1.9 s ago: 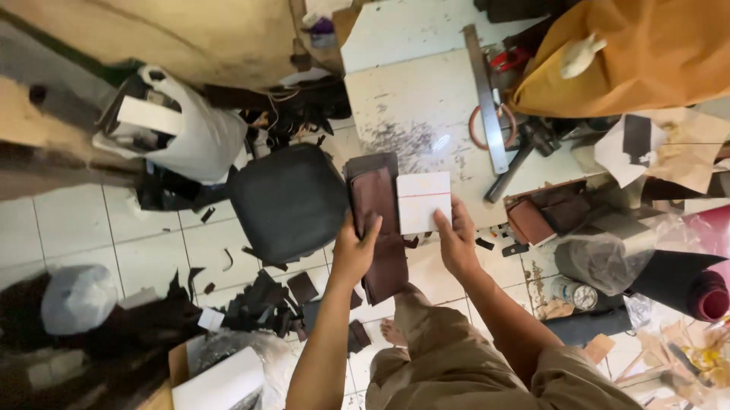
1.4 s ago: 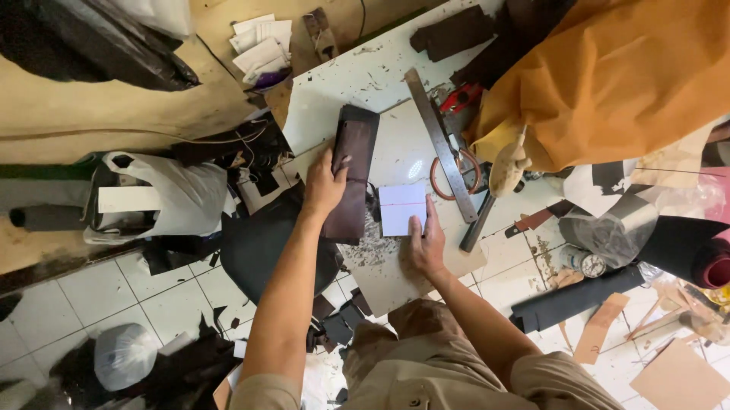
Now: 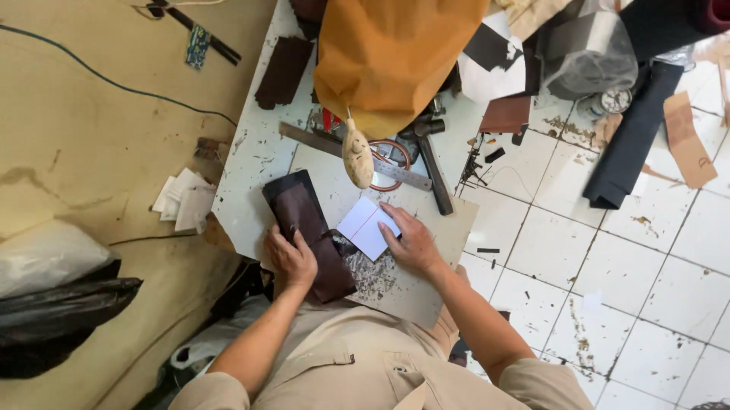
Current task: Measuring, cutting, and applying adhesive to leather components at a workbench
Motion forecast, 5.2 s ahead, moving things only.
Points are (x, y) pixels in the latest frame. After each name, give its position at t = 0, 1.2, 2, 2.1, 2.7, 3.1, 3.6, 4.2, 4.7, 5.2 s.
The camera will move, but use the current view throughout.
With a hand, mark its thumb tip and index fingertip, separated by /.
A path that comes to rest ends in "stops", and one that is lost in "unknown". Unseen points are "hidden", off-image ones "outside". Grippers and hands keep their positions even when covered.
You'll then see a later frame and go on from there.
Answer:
bundle of dark brown leather pieces: (308, 237) (261, 212) (255, 212) stops
white card stack with red rubber band: (368, 228) (323, 240) stops
long steel ruler: (356, 157) (351, 155) (295, 194) (287, 196) (247, 273) (235, 299) (191, 305) outside hidden hidden
left hand: (293, 231)/(277, 225) (246, 198)/(227, 178) (246, 195)/(240, 185) (239, 197)/(234, 190) (247, 283)/(229, 252) (265, 310)/(261, 295) (184, 328)/(166, 311) outside outside outside
right hand: (379, 225)/(378, 205) (389, 186)/(397, 173) (339, 238)/(339, 237) (336, 244)/(333, 242) (291, 293)/(290, 294) (262, 302)/(264, 301) (259, 272)/(261, 264) (247, 289)/(241, 283) (236, 298)/(241, 283) (238, 296)/(239, 284)

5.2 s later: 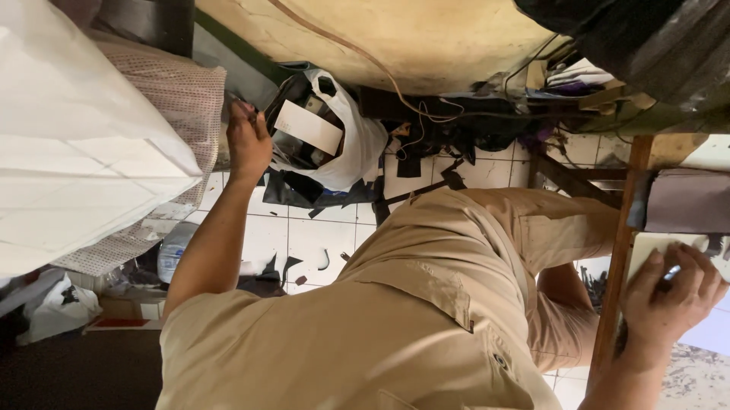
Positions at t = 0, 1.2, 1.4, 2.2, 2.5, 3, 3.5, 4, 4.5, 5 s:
white card stack with red rubber band: (709, 327) (709, 327) (709, 327) (709, 327) outside outside outside stops
left hand: (259, 115)/(250, 110) (304, 139)/(301, 140) (425, 144)/(420, 146) (719, 290)/outside (704, 302)/outside (687, 301)/outside (679, 317)/outside (687, 322)/outside (689, 323)/outside (694, 325)/outside
right hand: (662, 253)/(676, 245) (673, 252)/(679, 248) (672, 260)/(681, 252) outside (725, 309)/outside (726, 316)/outside outside outside outside outside

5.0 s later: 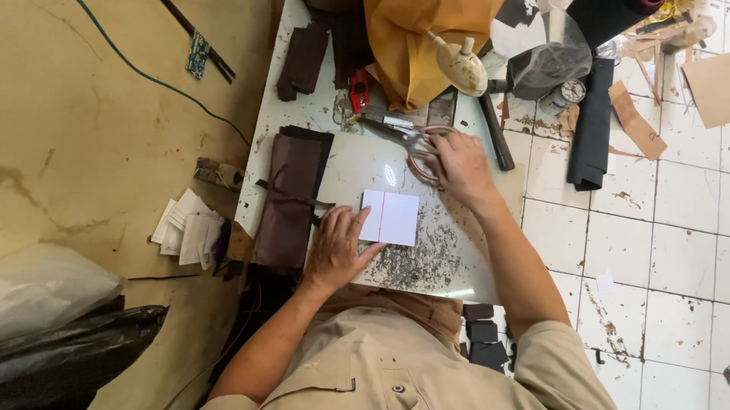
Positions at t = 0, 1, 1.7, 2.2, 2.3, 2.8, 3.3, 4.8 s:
scissors with copper-colored handles: (412, 140) (456, 121) stops
short flat steel blade: (382, 117) (382, 117) (383, 120) (405, 154) (405, 158) (406, 141) stops
small white glue tube: (398, 122) (398, 122) (397, 119) (439, 148) (440, 156) (473, 165) (424, 185) (406, 241)
left hand: (382, 245)/(368, 208) (382, 246)/(366, 210) (381, 246)/(367, 209) (407, 244)/(389, 201) (409, 219)/(387, 188) (403, 146)/(393, 138) (431, 194)/(431, 183) (404, 234)/(420, 241)
right hand: (424, 157)/(430, 140) (407, 139)/(411, 126) (402, 132)/(406, 122) (441, 152)/(443, 135) (439, 161)/(444, 139) (470, 166)/(479, 156) (431, 187)/(437, 187) (416, 225)/(415, 226)

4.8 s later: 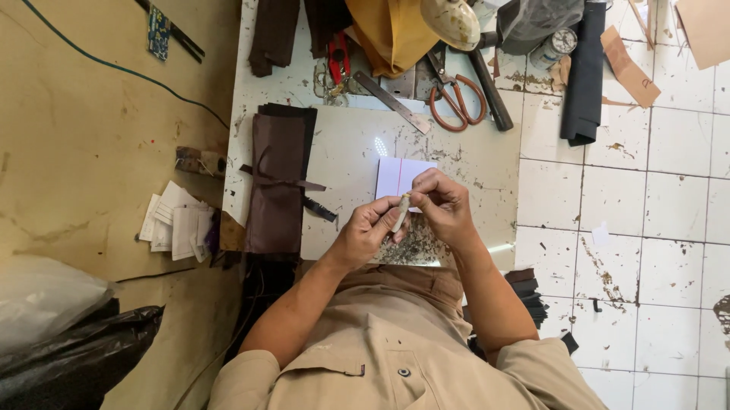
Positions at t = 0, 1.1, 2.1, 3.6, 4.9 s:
left hand: (398, 205)/(415, 211) (418, 225)/(415, 215) (423, 225)/(418, 216) (413, 219)/(410, 218) (416, 230)/(415, 227)
right hand: (410, 194)/(409, 195) (450, 188)/(432, 195) (432, 196)/(421, 207) (431, 203)/(426, 197) (415, 209)/(417, 213)

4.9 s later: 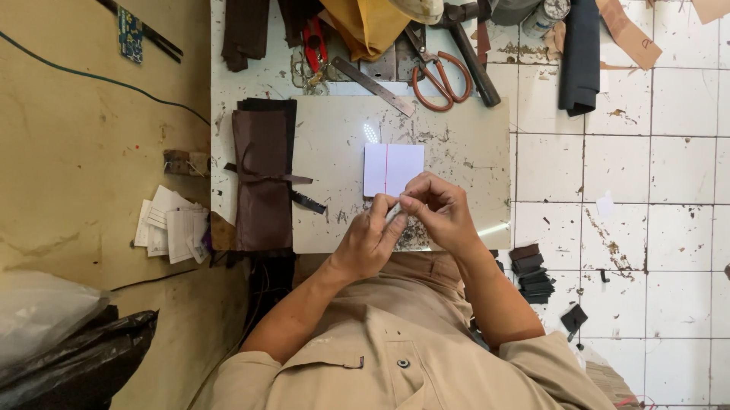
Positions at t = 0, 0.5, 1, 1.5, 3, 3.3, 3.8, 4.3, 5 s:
left hand: (403, 218)/(403, 215) (399, 211)/(399, 214) (404, 213)/(400, 212) (401, 220)/(395, 212) (396, 216)/(381, 198) (385, 214)/(391, 208) (398, 214)/(393, 210) (398, 216)/(392, 213) (399, 219)/(399, 219)
right hand: (400, 198)/(404, 201) (408, 185)/(409, 199) (396, 208)/(405, 204) (405, 197)/(408, 208) (407, 187)/(400, 198) (412, 189)/(401, 196) (393, 204)/(395, 205) (408, 191)/(400, 202) (404, 206)/(409, 216)

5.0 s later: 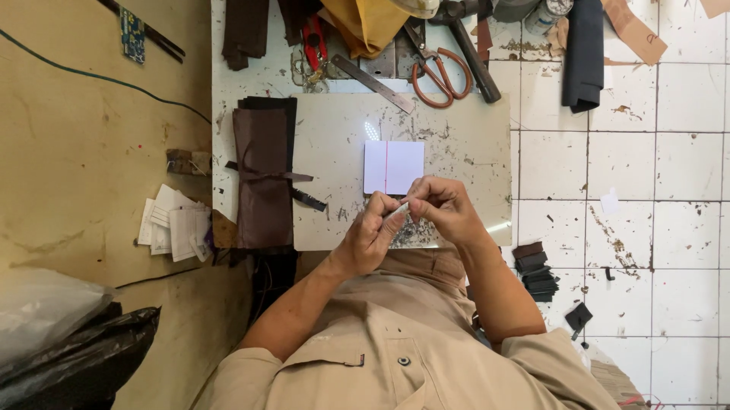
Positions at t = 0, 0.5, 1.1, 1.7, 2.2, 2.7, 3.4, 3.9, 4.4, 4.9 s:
small white glue tube: (397, 211) (403, 208) (399, 209) (400, 205) (392, 205) (383, 207) (393, 201) (395, 203) (381, 200) (380, 190)
left hand: (400, 216)/(399, 215) (394, 209)/(400, 220) (392, 203)/(394, 225) (391, 206)/(397, 217) (396, 207)/(398, 206) (393, 208)/(391, 204) (387, 201)/(399, 218) (389, 196)/(397, 217) (389, 198)/(393, 203) (382, 195)/(387, 195)
right hand: (405, 202)/(409, 212) (415, 188)/(410, 205) (400, 210)/(405, 217) (418, 185)/(406, 180) (407, 185)/(406, 198) (393, 194)/(395, 200) (394, 202)/(396, 188) (402, 186)/(401, 197) (392, 184)/(393, 189) (427, 147)/(403, 146)

